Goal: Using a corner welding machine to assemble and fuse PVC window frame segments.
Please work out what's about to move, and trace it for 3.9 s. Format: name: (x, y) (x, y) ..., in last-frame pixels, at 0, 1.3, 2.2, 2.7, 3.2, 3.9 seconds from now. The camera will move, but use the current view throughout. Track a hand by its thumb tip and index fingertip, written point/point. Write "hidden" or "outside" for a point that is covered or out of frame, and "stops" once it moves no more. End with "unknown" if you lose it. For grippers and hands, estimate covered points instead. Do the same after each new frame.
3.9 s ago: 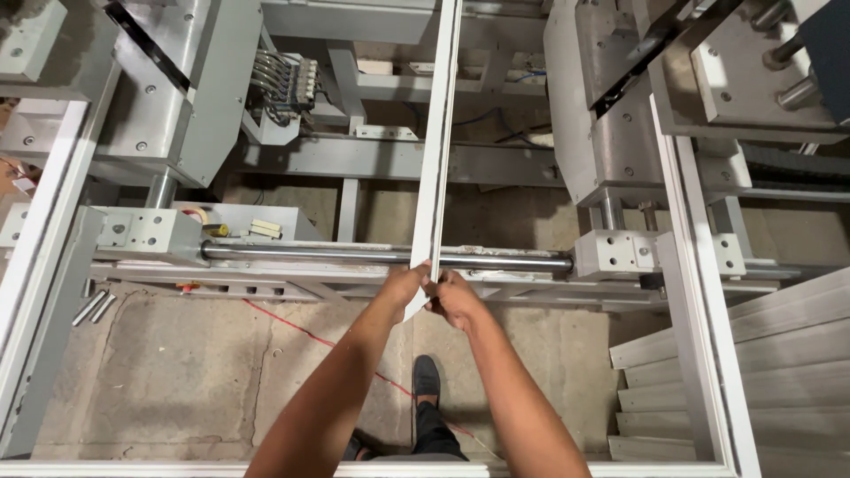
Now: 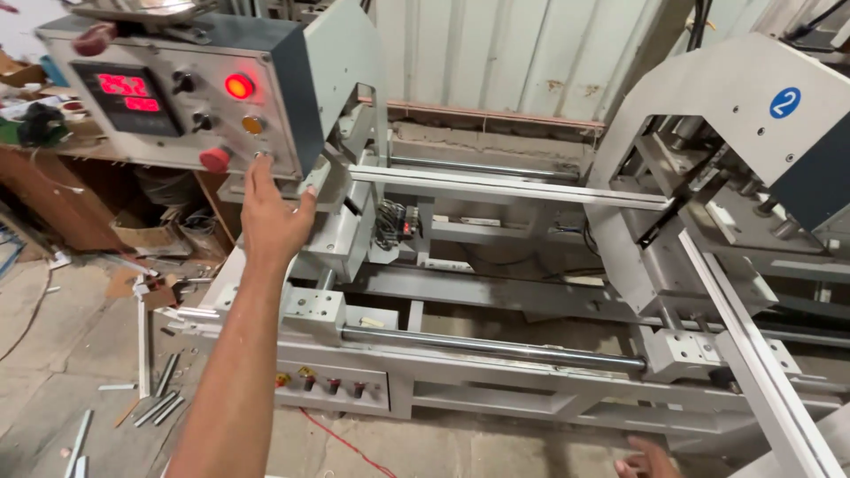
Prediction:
three-sided white PVC window frame: (760, 356) (760, 356) (760, 356) (760, 356) (479, 459) (425, 452)
left hand: (307, 189)/(263, 156) (289, 164)/(276, 160) (327, 149)/(315, 150) (390, 350)/(388, 325) outside/(428, 446) (432, 466)/(404, 433)
right hand: (623, 459)/(635, 441) outside outside (764, 371)/(784, 358) (641, 462)/(647, 451) (605, 450)/(613, 435)

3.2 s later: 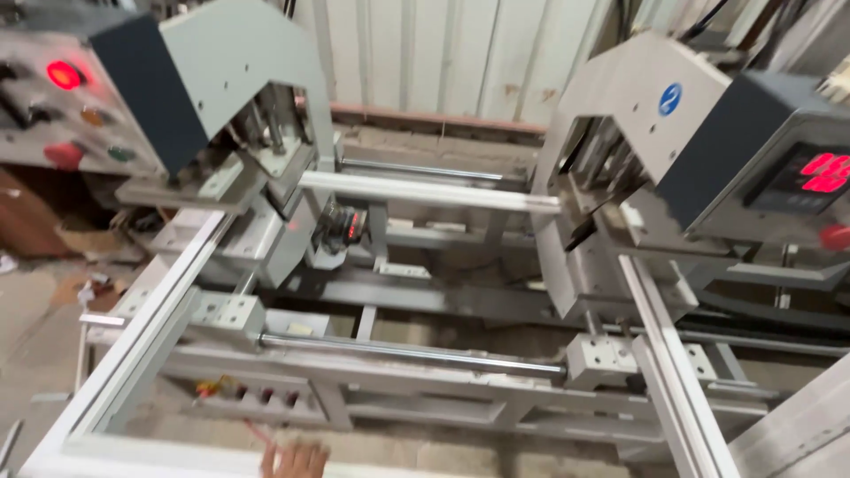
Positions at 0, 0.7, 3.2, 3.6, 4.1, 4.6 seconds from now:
three-sided white PVC window frame: (359, 470) (322, 462) hidden (182, 421) (177, 421) (188, 421)
left hand: outside/(326, 456) outside/(268, 443) unknown
right hand: (559, 469)/(568, 457) (505, 458)/(516, 442) (148, 120)/(168, 73) (156, 119)/(180, 73) (161, 120)/(175, 73) (154, 116)/(190, 72)

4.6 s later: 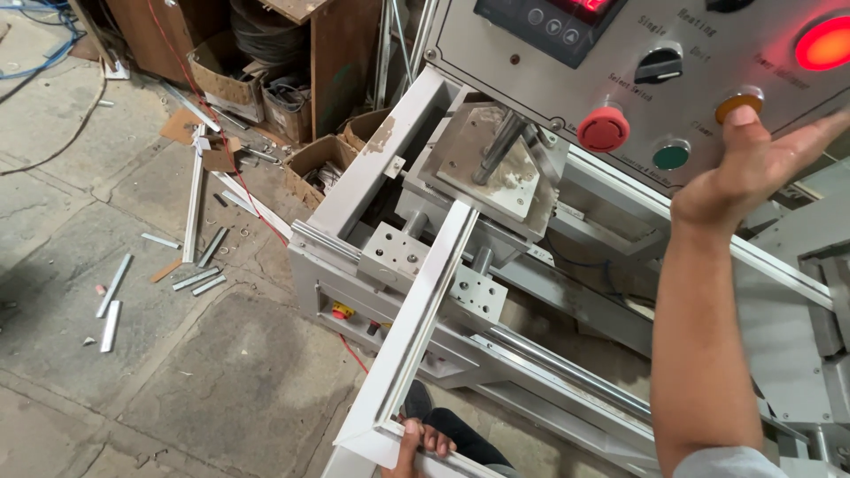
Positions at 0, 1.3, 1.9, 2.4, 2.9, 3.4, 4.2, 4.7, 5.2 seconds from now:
three-sided white PVC window frame: (388, 378) outside outside outside outside outside outside outside outside
right hand: (740, 121)/(849, 82) outside outside outside unknown

